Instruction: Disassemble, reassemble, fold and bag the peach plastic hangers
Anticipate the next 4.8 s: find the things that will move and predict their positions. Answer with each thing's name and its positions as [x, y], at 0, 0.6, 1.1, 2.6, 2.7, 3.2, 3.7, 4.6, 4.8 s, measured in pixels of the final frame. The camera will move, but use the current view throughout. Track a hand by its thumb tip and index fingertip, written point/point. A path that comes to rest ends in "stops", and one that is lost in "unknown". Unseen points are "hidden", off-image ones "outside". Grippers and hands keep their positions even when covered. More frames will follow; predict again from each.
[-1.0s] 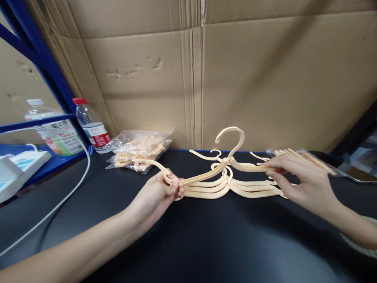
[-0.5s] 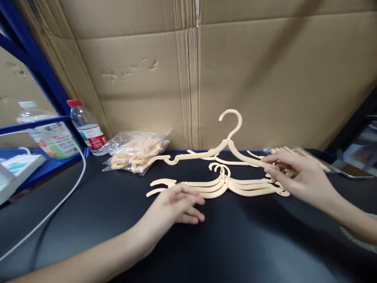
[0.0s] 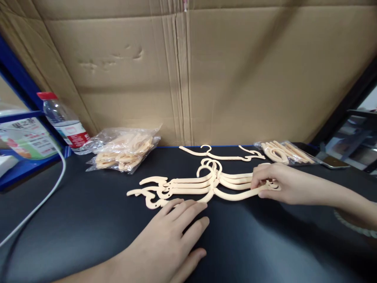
peach hanger end piece: [248, 150] [248, 150] [248, 150] [248, 150] [248, 150] [248, 150] [248, 150] [245, 144] [229, 161]
left hand: [199, 246]/[213, 224] [200, 246]/[214, 220] [200, 247]/[215, 220] [200, 245]/[220, 226] [200, 246]/[219, 226] [201, 246]/[219, 226] [200, 243]/[217, 227] [201, 234]/[216, 221] [209, 213]/[213, 191]
right hand: [257, 192]/[256, 194] [262, 187]/[260, 188] [259, 187]/[259, 189] [250, 213]/[253, 214] [250, 213]/[254, 214] [249, 212]/[254, 214] [256, 156]/[254, 158] [255, 143]/[252, 143] [235, 164]/[236, 164]

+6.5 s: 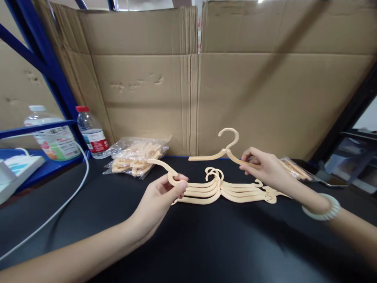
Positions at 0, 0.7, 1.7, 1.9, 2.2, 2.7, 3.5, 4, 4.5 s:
peach plastic folding hanger: [227, 151] [236, 185] [234, 188] [232, 190] [231, 192] [228, 191] [228, 169] [227, 172] [223, 177]
peach hanger end piece: [170, 173] [167, 180] [173, 184] [173, 184] [173, 186] [167, 187] [159, 190] [155, 191] [168, 196]
left hand: [188, 183]/[187, 183] [181, 187]/[181, 192] [186, 194]/[181, 203] [184, 194]/[179, 203] [187, 199]/[178, 207] [182, 198]/[174, 200] [183, 190]/[176, 197] [183, 189]/[177, 196] [201, 256]/[206, 264]
right hand: [239, 166]/[241, 163] [249, 189]/[244, 190] [250, 193]/[244, 193] [250, 194]/[243, 193] [248, 195]/[242, 196] [246, 199]/[242, 200] [243, 188]/[243, 191] [241, 192]/[242, 197] [240, 191]/[243, 198]

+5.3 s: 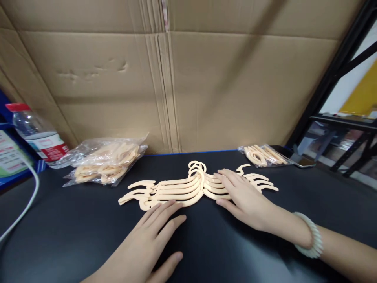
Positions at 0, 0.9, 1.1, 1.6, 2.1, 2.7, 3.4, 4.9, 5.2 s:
peach plastic folding hanger: [203, 186] [198, 168] stops
peach plastic folding hanger: [203, 190] [196, 170] [197, 171] [196, 172] [198, 171] [198, 171] [198, 171] [198, 168] [198, 172]
peach hanger end piece: [140, 199] [145, 179] [145, 180] [145, 180] [147, 178] [147, 178] [147, 178] [168, 184] [164, 189]
peach plastic folding hanger: [202, 182] [198, 164] stops
peach plastic folding hanger: [201, 178] [197, 161] stops
peach plastic folding hanger: [200, 175] [196, 159] stops
left hand: [174, 249]/[188, 218] [182, 206]/[184, 185] [180, 211]/[185, 188] [174, 215]/[180, 191] [171, 215]/[180, 197] [171, 215]/[179, 197] [172, 214]/[179, 197] [166, 198]/[171, 177] [165, 193]/[173, 185]
right hand: [219, 198]/[215, 180] [206, 174]/[206, 161] [211, 178]/[209, 164] [224, 181]/[218, 180] [228, 186]/[221, 180] [225, 194]/[214, 186] [229, 181]/[221, 172] [228, 180]/[221, 178] [231, 176]/[223, 174]

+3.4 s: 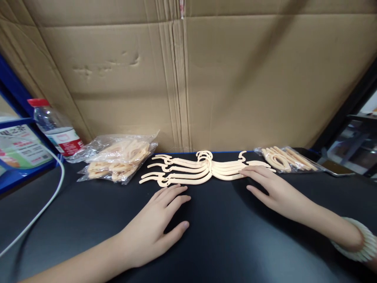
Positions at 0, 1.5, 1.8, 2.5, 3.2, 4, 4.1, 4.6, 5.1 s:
peach plastic folding hanger: [211, 173] [213, 170] [212, 175] [215, 177] [210, 170] [213, 231] [210, 233] [211, 219] [214, 212]
peach hanger end piece: [158, 179] [181, 187] [176, 192] [176, 192] [174, 189] [186, 202] [188, 202] [197, 196] [207, 189]
left hand: [184, 221]/[192, 201] [178, 203]/[184, 179] [178, 197]/[185, 188] [179, 197]/[182, 197] [177, 193]/[180, 194] [191, 198]/[186, 192] [191, 197]/[186, 192] [192, 211]/[187, 185] [201, 238]/[208, 198]
right hand: [249, 187]/[239, 176] [249, 187]/[241, 184] [253, 182]/[243, 179] [264, 177]/[256, 174] [252, 182]/[248, 173] [235, 209]/[232, 206] [233, 221]/[220, 211] [241, 249]/[215, 209] [247, 257]/[216, 202]

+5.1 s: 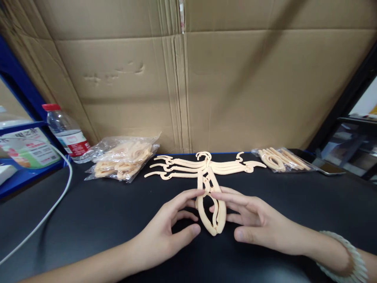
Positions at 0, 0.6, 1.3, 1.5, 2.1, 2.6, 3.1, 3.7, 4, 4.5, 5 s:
peach plastic folding hanger: [209, 169] [209, 169] [209, 169] [209, 169] [209, 169] [209, 169] [211, 171] [216, 155] [222, 149] [213, 161] [206, 165]
peach plastic folding hanger: [211, 204] [210, 208] [208, 211] [206, 209] [203, 206] stops
peach hanger end piece: [205, 183] [205, 187] [203, 194] [203, 191] stops
left hand: [200, 226]/[206, 192] [197, 232]/[209, 194] [196, 229]/[206, 204] [195, 225]/[204, 202] [189, 216]/[193, 192] [185, 210]/[189, 191] [185, 210]/[189, 191] [182, 203]/[186, 189] [180, 196]/[182, 187] [176, 190]/[173, 172] [180, 192]/[185, 186]
right hand: [238, 237]/[213, 194] [232, 234]/[212, 198] [231, 229]/[213, 197] [231, 232]/[213, 199] [234, 205]/[222, 186] [245, 177]/[236, 169] [243, 176]/[241, 179] [247, 168]/[246, 169] [249, 166]/[247, 163] [249, 174]/[242, 173] [247, 180]/[235, 179]

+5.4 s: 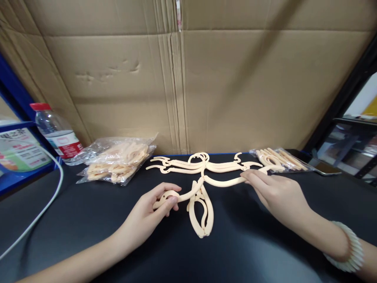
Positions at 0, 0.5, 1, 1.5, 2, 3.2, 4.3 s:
peach plastic folding hanger: [203, 177] [200, 174] [203, 177] [207, 184] [209, 219] [202, 221] [222, 203]
left hand: [178, 195]/[182, 193] [178, 195]/[180, 192] [179, 191]/[175, 187] [179, 191]/[175, 198] [189, 199]/[188, 202] [197, 213]/[195, 205] [197, 252]/[215, 232]
right hand: [255, 179]/[244, 179] [244, 182]/[236, 181] [243, 179]/[236, 169] [247, 174]/[241, 167] [231, 205]/[224, 198] [234, 254]/[209, 217] [233, 216]/[222, 207]

